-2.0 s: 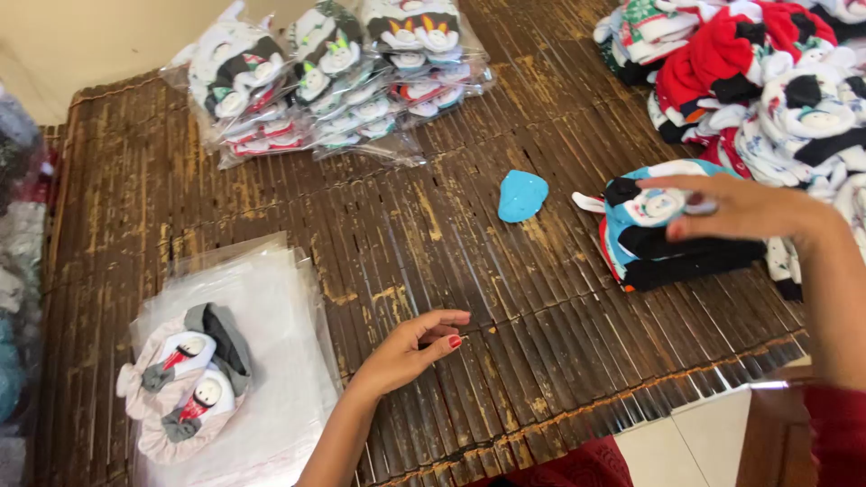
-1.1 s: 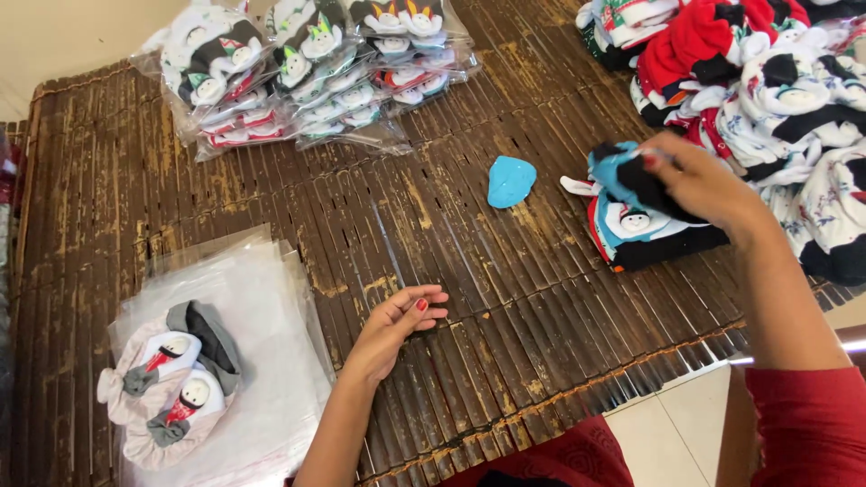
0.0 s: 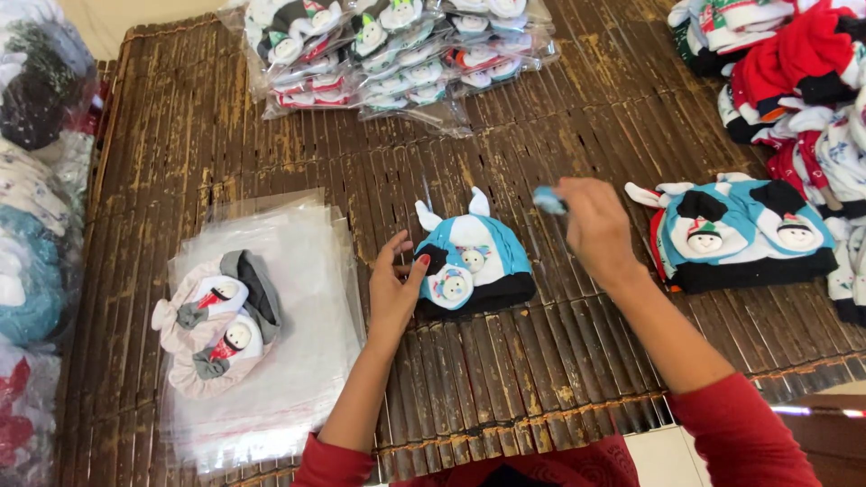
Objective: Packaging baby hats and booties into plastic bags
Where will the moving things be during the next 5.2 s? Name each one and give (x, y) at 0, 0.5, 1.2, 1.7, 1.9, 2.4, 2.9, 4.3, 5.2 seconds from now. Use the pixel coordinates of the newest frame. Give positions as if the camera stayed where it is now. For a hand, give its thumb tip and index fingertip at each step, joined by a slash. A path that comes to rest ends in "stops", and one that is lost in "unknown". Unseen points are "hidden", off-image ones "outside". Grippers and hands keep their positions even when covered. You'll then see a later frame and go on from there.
blue bootie with pale snowman face: (445, 281) (442, 278) (516, 251) (461, 300) (463, 298) (463, 302) (462, 305) hidden hidden
blue bootie with pale snowman face: (548, 200) (547, 239) (547, 239) (547, 239) (547, 239) (547, 239) (547, 239) (547, 271) (556, 265)
left hand: (426, 256)/(404, 234) (429, 258)/(400, 236) (442, 317)/(449, 296) (447, 278)/(447, 278) (462, 275)/(462, 270) (443, 304)/(451, 279) (447, 310)/(456, 278) (458, 318)/(464, 312) (473, 281)/(478, 270)
right hand: (571, 194)/(555, 189) (456, 306)/(445, 278) (548, 241)/(537, 240) (470, 328)/(453, 311) (469, 302)/(460, 289) (506, 296)/(482, 287) (473, 305)/(472, 288) (561, 237)/(537, 227) (559, 261)/(547, 242)

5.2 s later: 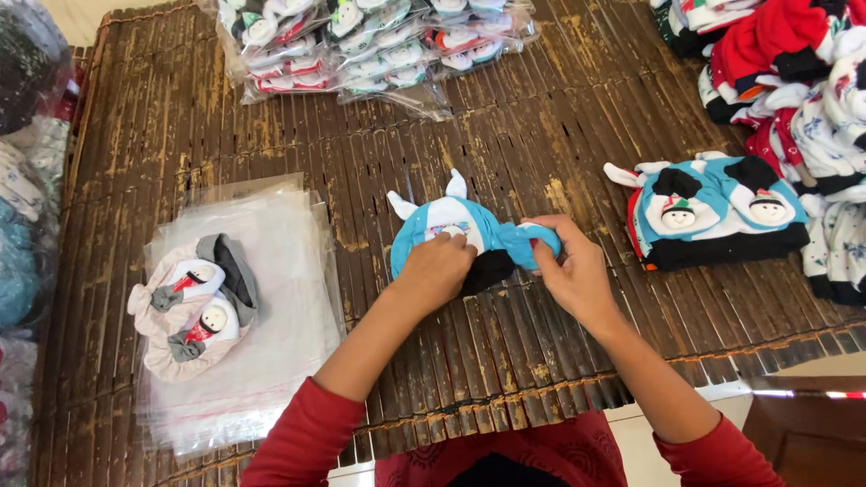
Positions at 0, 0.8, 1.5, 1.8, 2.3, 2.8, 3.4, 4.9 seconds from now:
blue bootie with pale snowman face: (532, 245) (491, 259) (488, 274) (487, 275) (486, 277) (482, 273) (486, 272) (478, 287)
left hand: (458, 266)/(462, 255) (467, 263)/(461, 259) (472, 277)/(477, 261) (475, 279)/(480, 252) (471, 277)/(475, 256) (469, 281)/(465, 261) (462, 266)/(465, 259) (426, 288)/(425, 291)
right hand: (539, 243)/(527, 224) (486, 284)/(471, 271) (497, 282)/(505, 268) (500, 287)/(497, 281) (500, 276)/(500, 271) (501, 271)/(502, 264) (503, 262)/(502, 255) (467, 262)/(455, 255)

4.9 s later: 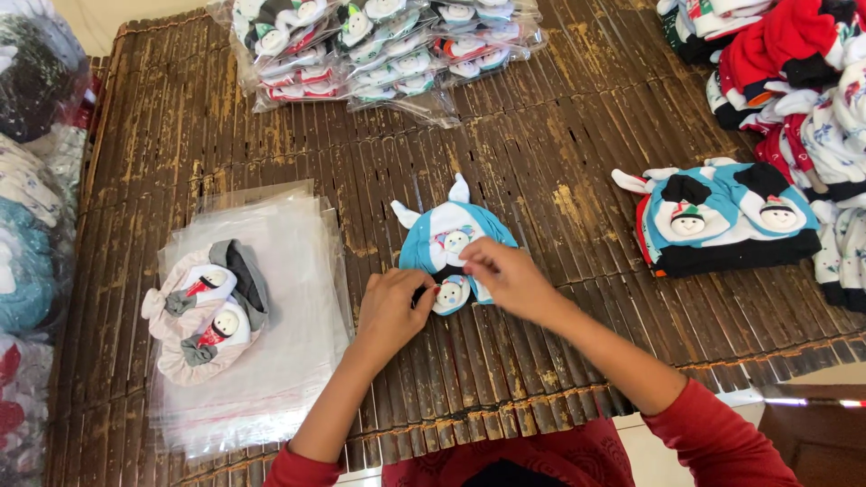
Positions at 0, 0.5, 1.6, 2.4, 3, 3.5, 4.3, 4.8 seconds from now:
blue and white baby hat with ears: (456, 243) (453, 244) (463, 232) (460, 231) (460, 231) (467, 227) (520, 249) (505, 289)
blue bootie with pale snowman face: (451, 294) (448, 296) (452, 276) (452, 276) (452, 276) (452, 276) (520, 305) (539, 349)
blue bootie with pale snowman face: (484, 291) (486, 287) (497, 271) (497, 271) (497, 271) (497, 271) (568, 286) (577, 312)
clear plastic bag: hidden hidden (266, 306) (256, 295) (424, 189) (406, 188) (418, 204) (418, 221)
left hand: (433, 291)/(432, 295) (428, 295)/(431, 284) (301, 265)/(290, 251) (238, 234)/(225, 241) (468, 307)/(467, 249) (427, 217)/(423, 221) (426, 221)/(434, 223) (478, 265)/(484, 263)
right hand: (473, 267)/(462, 259) (480, 272)/(476, 267) (518, 223)/(510, 231) (486, 238)/(470, 240) (470, 233)/(465, 244) (497, 218)/(515, 224) (531, 257)/(530, 214) (524, 284)/(510, 246)

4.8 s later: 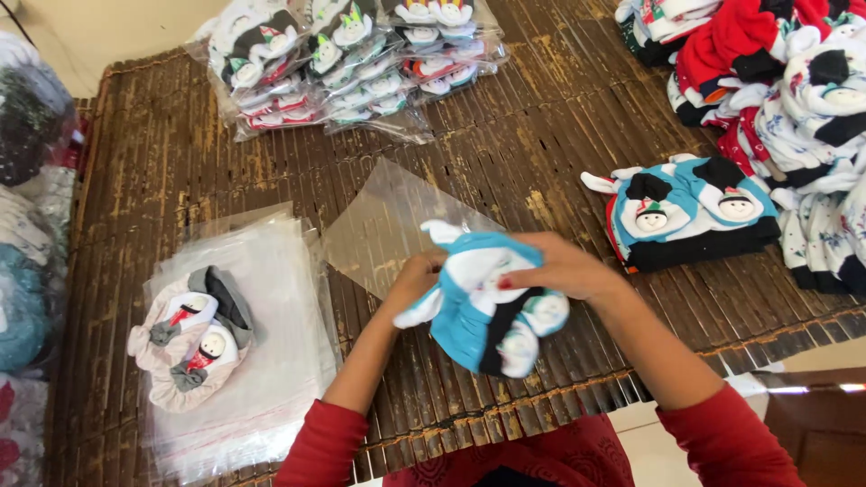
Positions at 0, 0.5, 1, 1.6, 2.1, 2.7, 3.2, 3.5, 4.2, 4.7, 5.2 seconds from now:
blue and white baby hat with ears: (480, 295) (482, 289) (484, 291) (481, 286) (482, 289) (473, 280) (462, 262) (461, 258) (435, 246) (416, 226) (415, 229)
blue bootie with pale snowman face: (517, 352) (505, 344) (501, 340) (504, 342) (506, 341) (508, 324) hidden hidden hidden hidden (425, 269)
blue bootie with pale snowman face: (545, 313) (542, 287) (537, 289) (539, 285) (530, 310) (521, 266) (512, 260) (511, 265) (479, 254) (456, 233) (455, 239)
clear plastic bag: (399, 233) (395, 242) (390, 228) (399, 235) (405, 242) (404, 243) (436, 248) (443, 250) (426, 244) (424, 240) (422, 250)
left hand: (459, 273)/(466, 270) (439, 252)/(452, 248) (446, 258)/(457, 230) (470, 266)/(469, 233) (469, 299)/(470, 264) (470, 293)/(469, 259) (500, 303)/(511, 264) (488, 314)/(504, 280) (461, 304)/(478, 277) (458, 300)/(472, 274) (393, 297)/(358, 274)
right hand: (500, 289)/(487, 253) (456, 304)/(439, 279) (446, 290)/(457, 278) (464, 301)/(467, 285) (504, 281)/(517, 259) (482, 281)/(500, 256) (497, 268)/(497, 256) (511, 290)/(503, 271) (441, 313)/(432, 292) (416, 293)/(390, 262) (505, 217)/(503, 225)

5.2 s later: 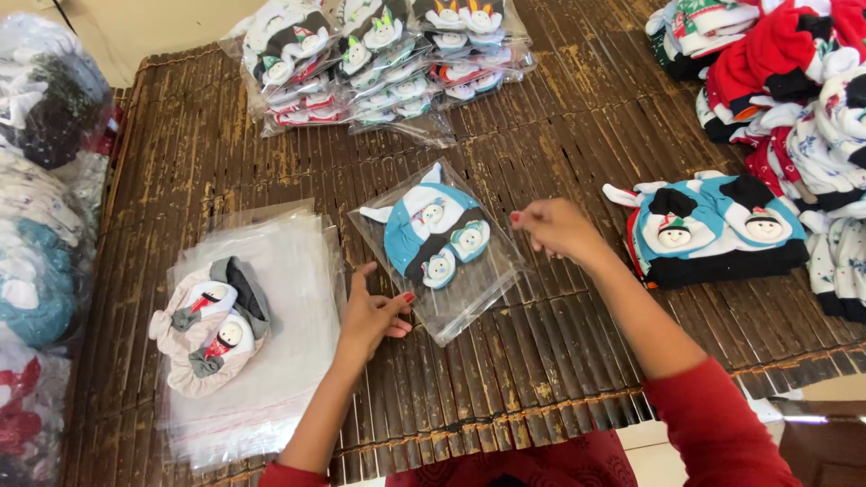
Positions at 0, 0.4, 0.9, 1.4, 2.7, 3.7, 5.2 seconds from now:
blue and white baby hat with ears: (430, 227) (432, 223) (434, 222) (444, 223) (495, 113) (493, 122) (493, 122)
blue bootie with pale snowman face: (438, 268) (427, 263) (425, 254) (431, 261) (486, 150) stops
blue bootie with pale snowman face: (470, 239) (469, 244) (467, 235) (473, 249) (521, 142) stops
clear plastic bag: (437, 249) (440, 245) (438, 233) (444, 225) (494, 114) (495, 125) (495, 125)
blue and white baby hat with ears: (717, 231) (717, 231) (717, 231) (717, 231) (717, 231) (710, 228) (493, 285)
blue bootie with black-hatted snowman: (673, 226) (673, 226) (673, 226) (673, 226) (673, 226) (683, 220) (460, 294)
blue bootie with black-hatted snowman: (758, 215) (758, 215) (758, 215) (758, 215) (758, 215) (762, 192) (538, 210)
left hand: (406, 294)/(372, 270) (386, 290)/(366, 260) (392, 283)/(362, 248) (408, 295)/(381, 243) (456, 149)/(458, 135) (443, 273)/(445, 251) (430, 273)/(423, 269)
right hand: (521, 219)/(519, 227) (508, 242)/(512, 251) (508, 235)/(503, 240) (514, 259)/(510, 259) (548, 148)/(536, 130) (700, 253)/(669, 217) (568, 199)/(552, 190)

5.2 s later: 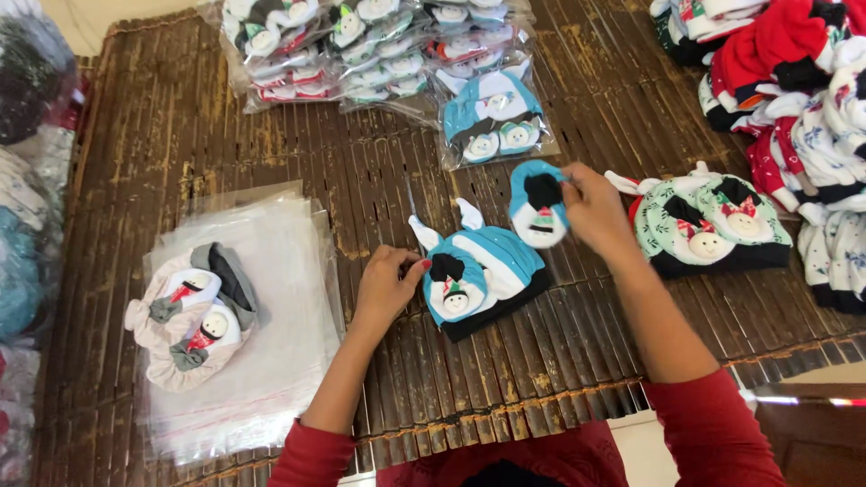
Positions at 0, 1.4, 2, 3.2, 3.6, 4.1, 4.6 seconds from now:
blue and white baby hat with ears: (487, 277) (475, 261) (453, 254) (472, 251) (470, 248) (468, 255) (465, 247)
blue bootie with black-hatted snowman: (453, 287) (493, 219) (495, 248) (458, 295) (454, 297) (459, 296) hidden
blue bootie with black-hatted snowman: (539, 204) (557, 231) (557, 231) (557, 231) (557, 231) (543, 234) (548, 222)
left hand: (424, 265)/(416, 261) (461, 302)/(460, 271) (444, 261)/(451, 257) (439, 303)/(454, 270) (431, 300)/(447, 290) (431, 302)/(430, 302) (477, 277)/(482, 265)
right hand: (566, 192)/(550, 183) (519, 215)/(513, 214) (495, 266)/(492, 254) (461, 301)/(465, 287) (461, 292)/(461, 290) (545, 228)/(535, 224) (563, 241)/(551, 226)

